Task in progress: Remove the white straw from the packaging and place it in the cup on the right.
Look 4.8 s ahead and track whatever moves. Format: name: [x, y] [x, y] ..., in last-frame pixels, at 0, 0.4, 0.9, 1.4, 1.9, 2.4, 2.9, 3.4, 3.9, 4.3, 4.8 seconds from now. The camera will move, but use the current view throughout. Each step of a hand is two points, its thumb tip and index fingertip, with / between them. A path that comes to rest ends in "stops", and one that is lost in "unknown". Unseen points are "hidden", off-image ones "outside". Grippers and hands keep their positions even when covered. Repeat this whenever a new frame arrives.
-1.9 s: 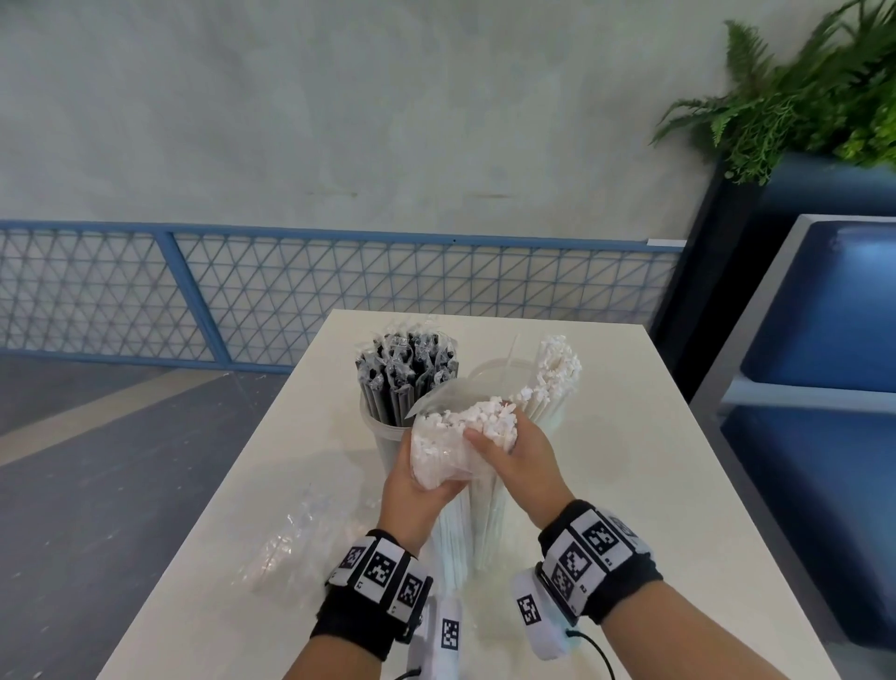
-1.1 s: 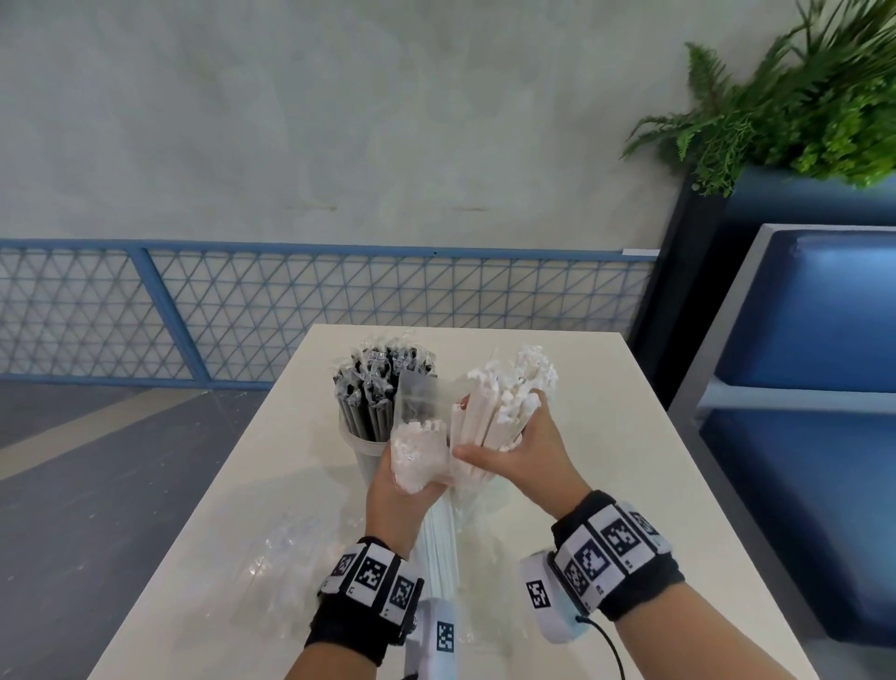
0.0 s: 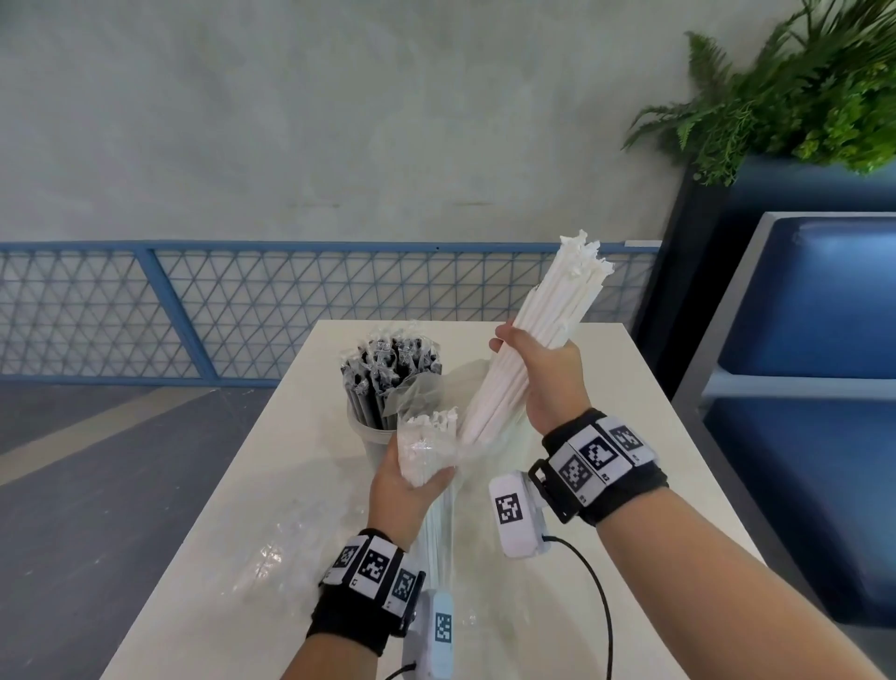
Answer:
clear plastic straw bag: [437, 477] [434, 484] [424, 480] [423, 481] [434, 471] [433, 469] [440, 466] [422, 470] [428, 466] [429, 456] [442, 470]
bunch of white wrapped straws: [539, 336] [567, 317] [602, 289] [620, 287] [537, 291] [486, 366] [505, 368] [486, 365] [488, 356] stops
left hand: [453, 470]/[424, 427] [430, 460]/[397, 429] [419, 458]/[387, 431] [419, 455]/[389, 430] [434, 455]/[404, 425] [435, 458]/[408, 427] [445, 455]/[411, 425] [423, 460]/[394, 433] [436, 461]/[405, 430] [439, 460]/[412, 427] [457, 471]/[433, 429]
right hand: [497, 331]/[504, 329] [551, 289]/[553, 289] [583, 269]/[597, 263] [587, 269]/[602, 267] [501, 296]/[518, 287] [491, 339]/[476, 335] [473, 407]/[539, 343] [480, 391]/[513, 339] [502, 322]/[517, 299] [467, 386]/[470, 385] [475, 424]/[474, 387]

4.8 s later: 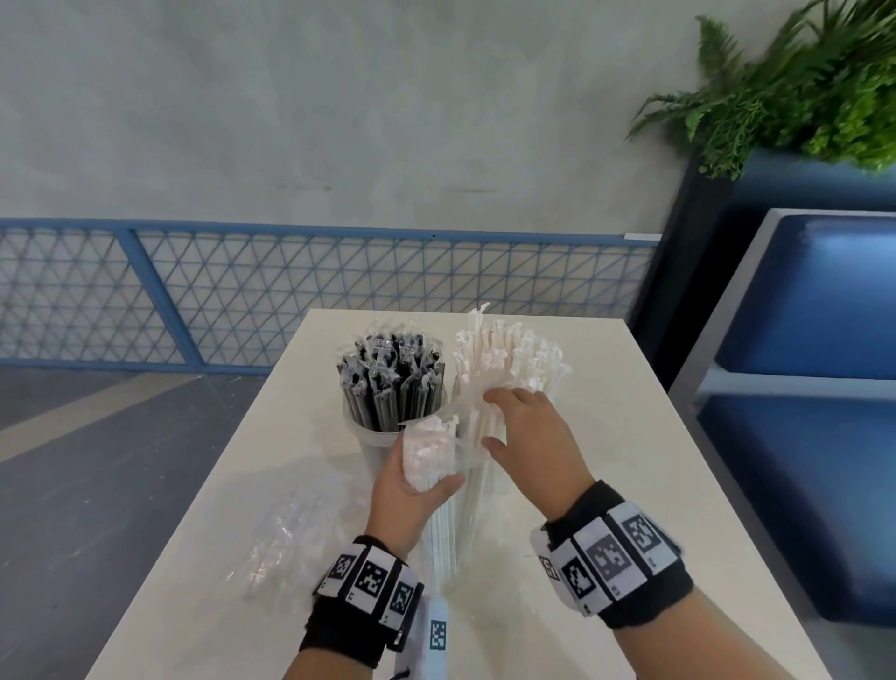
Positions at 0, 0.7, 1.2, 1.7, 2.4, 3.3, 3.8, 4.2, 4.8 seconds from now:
clear plastic straw bag: [445, 477] [447, 490] [451, 493] [448, 496] [443, 480] [426, 473] [429, 472] [443, 480] [451, 479]
bunch of white wrapped straws: hidden [447, 455] [457, 457] [499, 413] [571, 340] [511, 359] [516, 368] stops
bunch of white wrapped straws: hidden hidden hidden [426, 467] [404, 457] [385, 466] [396, 469] [416, 468] [443, 470]
left hand: [461, 477]/[436, 433] [462, 499]/[424, 419] [473, 500]/[456, 447] [456, 485]/[455, 460] [431, 460]/[421, 453] [418, 462]/[403, 449] [427, 467]/[420, 454] [448, 473]/[440, 447] [489, 518]/[452, 424]
right hand: [482, 429]/[480, 389] [434, 474]/[439, 430] [435, 481]/[436, 443] [481, 372]/[479, 376] [585, 290]/[575, 294] [483, 366]/[521, 352] [494, 410]/[499, 400] [470, 433]/[475, 411] [415, 492]/[429, 459]

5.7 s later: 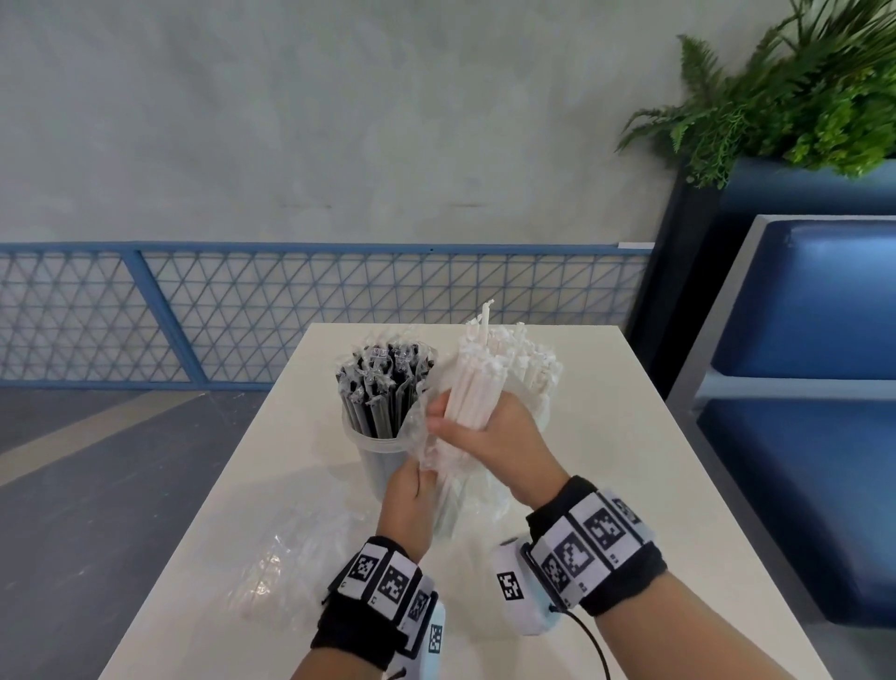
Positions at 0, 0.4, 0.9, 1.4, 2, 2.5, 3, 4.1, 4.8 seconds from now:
clear plastic straw bag: [451, 477] [431, 451] [420, 468] [399, 467] [442, 529] [468, 557] [448, 576] [511, 593] [513, 545]
bunch of white wrapped straws: [472, 404] [561, 319] [552, 321] [499, 375] [499, 378] [499, 378] [499, 378] [499, 378] [509, 372]
left hand: [426, 457]/[438, 486] [387, 448]/[414, 473] [345, 445]/[379, 459] [334, 462]/[375, 466] [388, 517]/[309, 497] [354, 511]/[345, 552] [362, 535]/[366, 531] [467, 588]/[431, 512] [523, 422]/[473, 340]
right hand: [429, 422]/[431, 413] [553, 273]/[551, 294] [527, 294]/[525, 320] [473, 396]/[486, 388] [520, 530]/[520, 499] [561, 544]/[560, 523] [489, 607]/[508, 544] [560, 633]/[559, 517] [512, 415]/[527, 339]

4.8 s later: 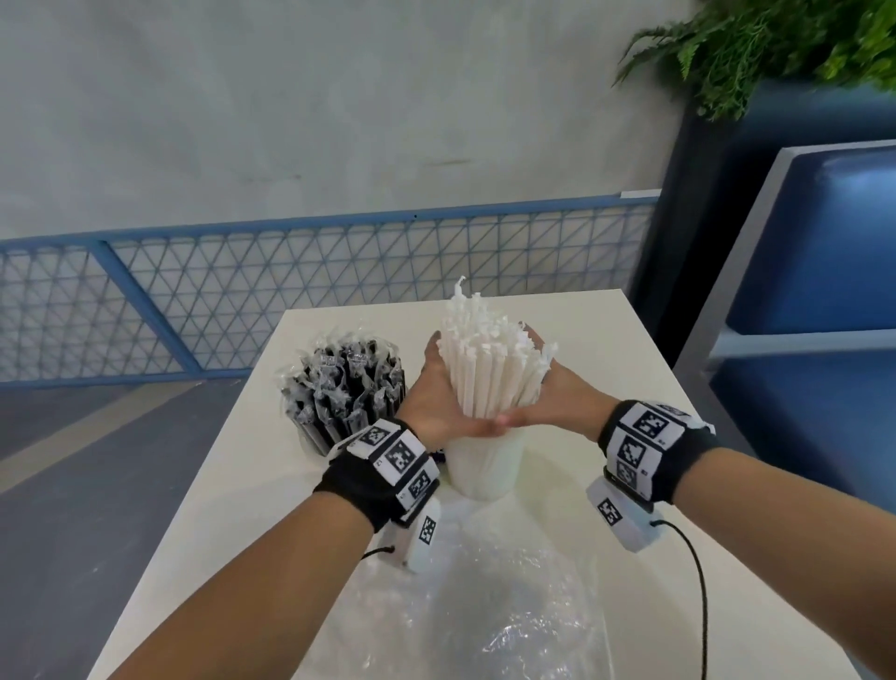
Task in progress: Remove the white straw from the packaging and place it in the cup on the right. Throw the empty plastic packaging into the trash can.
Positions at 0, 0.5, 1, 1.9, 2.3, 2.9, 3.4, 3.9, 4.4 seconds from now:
clear plastic straw bag: [490, 603] [490, 603] [490, 603] [490, 603] [490, 603] outside [382, 519] [687, 449] outside
empty clear plastic bag: hidden hidden hidden hidden hidden hidden [262, 364] [691, 328] outside
bunch of white wrapped straws: [490, 367] [490, 340] [496, 391] stops
left hand: [507, 429]/[446, 331] [517, 365]/[471, 299] [525, 402]/[490, 317] [517, 412]/[456, 319] [428, 557]/[411, 496] [439, 550]/[425, 537] [379, 562]/[328, 508] [601, 507]/[577, 509] [759, 597]/[798, 616]
right hand: [492, 426]/[510, 326] [484, 349]/[506, 301] [487, 387]/[479, 336] [491, 368]/[516, 298] [447, 519]/[436, 494] [440, 564]/[435, 558] [471, 524]/[472, 518] [686, 514]/[673, 528] outside

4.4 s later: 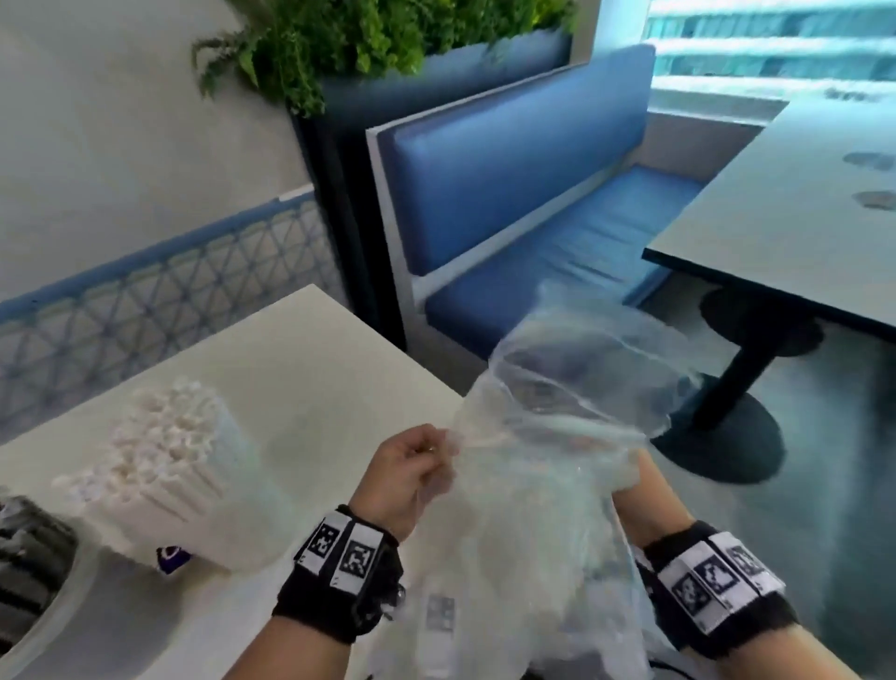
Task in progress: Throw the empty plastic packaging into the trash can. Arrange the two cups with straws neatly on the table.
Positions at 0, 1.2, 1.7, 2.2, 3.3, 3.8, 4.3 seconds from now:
clear plastic straw bag: [539, 491] hidden hidden [636, 534] hidden hidden hidden
empty clear plastic bag: [588, 386] hidden hidden [641, 521] hidden hidden hidden
cup of black straws: [63, 596] [63, 596] [63, 596] [63, 596] [63, 596] [43, 595] outside
cup of white straws: [189, 477] [189, 477] [189, 477] [189, 477] [189, 477] [177, 497] [128, 396]
bunch of white wrapped straws: [161, 449] [161, 449] [161, 449] [161, 449] [161, 449] [155, 455] [109, 362]

